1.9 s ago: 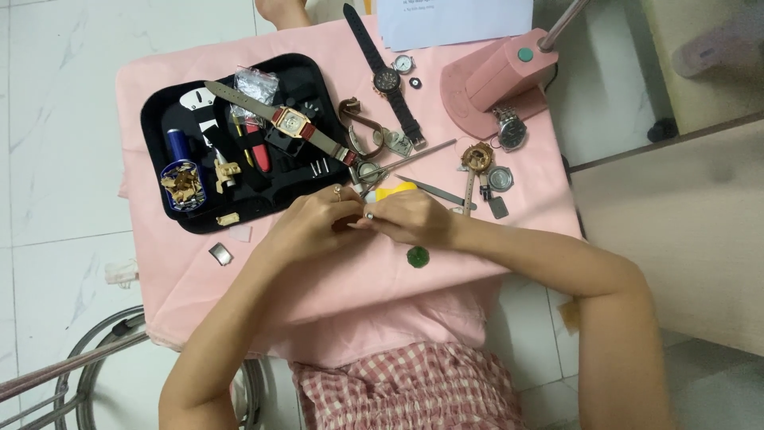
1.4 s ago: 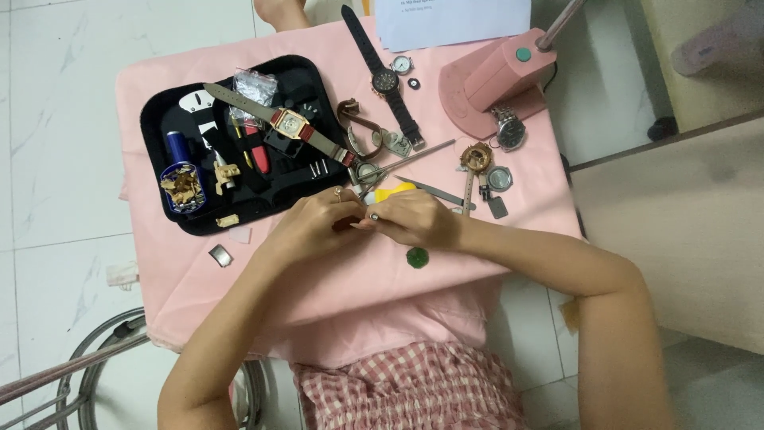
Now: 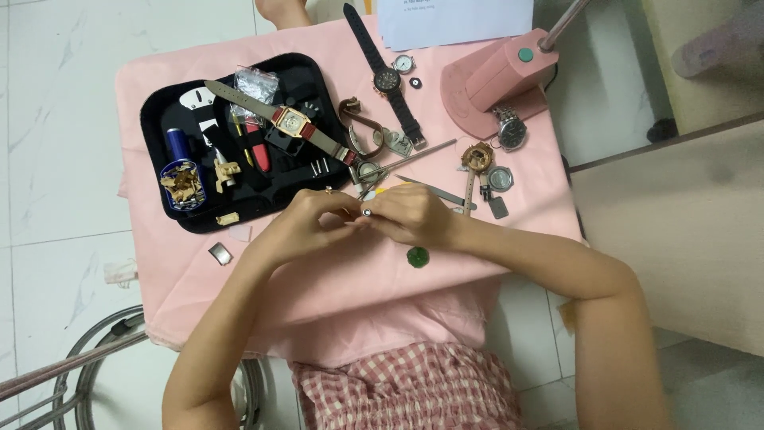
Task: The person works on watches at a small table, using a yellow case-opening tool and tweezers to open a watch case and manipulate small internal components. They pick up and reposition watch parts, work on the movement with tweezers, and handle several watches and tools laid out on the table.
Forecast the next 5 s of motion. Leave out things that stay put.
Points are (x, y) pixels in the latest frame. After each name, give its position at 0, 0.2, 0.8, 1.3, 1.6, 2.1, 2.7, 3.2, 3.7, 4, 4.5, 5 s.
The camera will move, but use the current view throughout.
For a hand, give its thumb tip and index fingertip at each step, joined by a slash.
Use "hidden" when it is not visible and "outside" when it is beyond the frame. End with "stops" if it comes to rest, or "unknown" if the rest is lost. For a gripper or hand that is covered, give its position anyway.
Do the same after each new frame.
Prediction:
small watchmaker's hammer: (406, 160) (406, 160) (406, 160) (406, 160) (406, 160) (406, 160) (407, 161) (407, 155) (407, 180) stops
left hand: (347, 231)/(362, 213) (350, 229)/(365, 220) (351, 230)/(364, 218) (353, 233)/(364, 219) (362, 235)/(366, 223) (362, 235)/(355, 233) (370, 235)/(374, 229) (370, 233)/(375, 226) (368, 232)/(364, 229) stops
right hand: (361, 216)/(366, 212) (362, 214)/(366, 212) (366, 214)/(365, 208) (364, 218)/(362, 210) (361, 223)/(361, 214) (355, 226)/(358, 218) (427, 155)/(431, 136) (426, 152)/(426, 142) (424, 160)/(441, 173) (426, 163)/(443, 174) (426, 166)/(444, 176) (430, 160)/(446, 171)

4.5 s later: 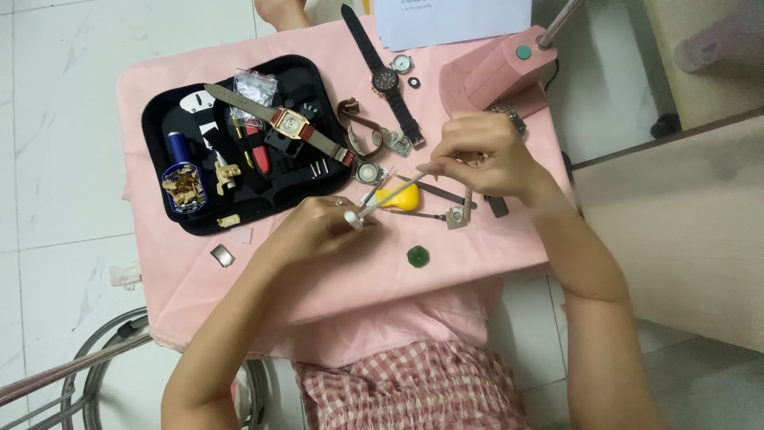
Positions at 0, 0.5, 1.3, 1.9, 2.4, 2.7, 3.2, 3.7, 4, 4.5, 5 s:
small watchmaker's hammer: (400, 189) (400, 184) (402, 182) (399, 185) (401, 186) (405, 187) (400, 160) (401, 170) stops
right hand: (422, 166)/(440, 175) (425, 159)/(441, 170) (426, 157)/(442, 164) (427, 164)/(441, 171) (430, 160)/(441, 169) (434, 160)/(441, 171) (427, 140)/(441, 149) (395, 174)/(401, 155) (367, 222)/(357, 207) (371, 216)/(368, 210) (375, 208)/(370, 203)

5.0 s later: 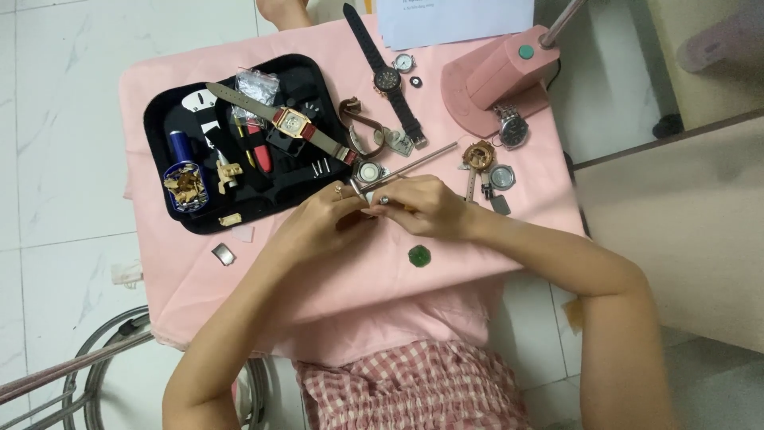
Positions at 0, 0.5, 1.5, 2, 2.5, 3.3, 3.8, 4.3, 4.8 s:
small watchmaker's hammer: (406, 167) (406, 167) (406, 167) (406, 167) (406, 167) (404, 167) (409, 158) (429, 201) (425, 199)
right hand: (377, 207)/(373, 202) (375, 209)/(372, 203) (372, 210)/(370, 207) (374, 216)/(371, 210) (375, 221)/(369, 217) (404, 173)/(408, 154) (420, 154)/(424, 152) (448, 196)/(452, 192) (446, 188)/(450, 192)

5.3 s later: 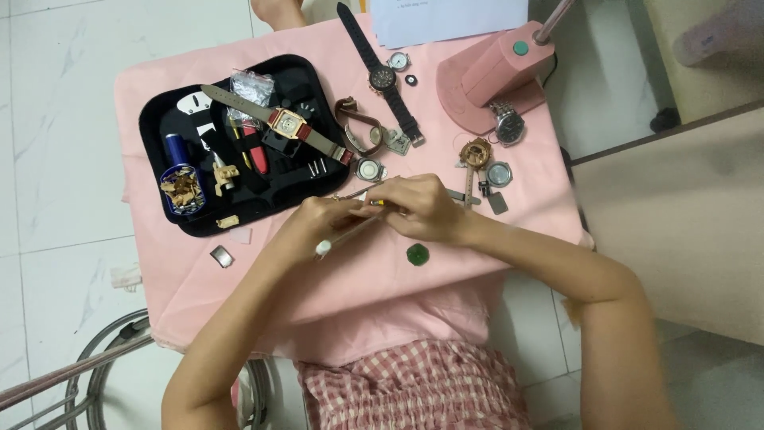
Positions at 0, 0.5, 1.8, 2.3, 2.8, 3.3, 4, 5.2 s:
small watchmaker's hammer: (366, 222) (380, 233) (379, 241) (379, 241) (379, 239) (374, 251) (404, 209) (426, 211)
right hand: (376, 205)/(364, 198) (374, 206)/(367, 201) (375, 208)/(367, 199) (376, 206)/(368, 199) (378, 204)/(371, 199) (371, 215)/(365, 205) (397, 222)/(395, 199) (443, 205)/(448, 207)

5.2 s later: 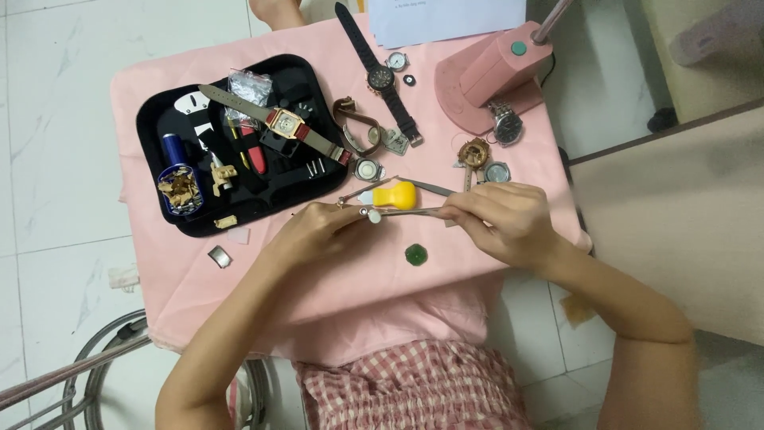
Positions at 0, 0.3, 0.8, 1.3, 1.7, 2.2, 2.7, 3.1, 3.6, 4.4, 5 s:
left hand: (354, 225)/(368, 217) (356, 224)/(370, 217) (360, 223)/(368, 216) (362, 223)/(368, 216) (359, 225)/(365, 219) (366, 225)/(371, 219) (362, 225)/(372, 218) (363, 226)/(374, 218) (367, 222)/(373, 216) (359, 224)/(375, 221) (370, 221)/(376, 216)

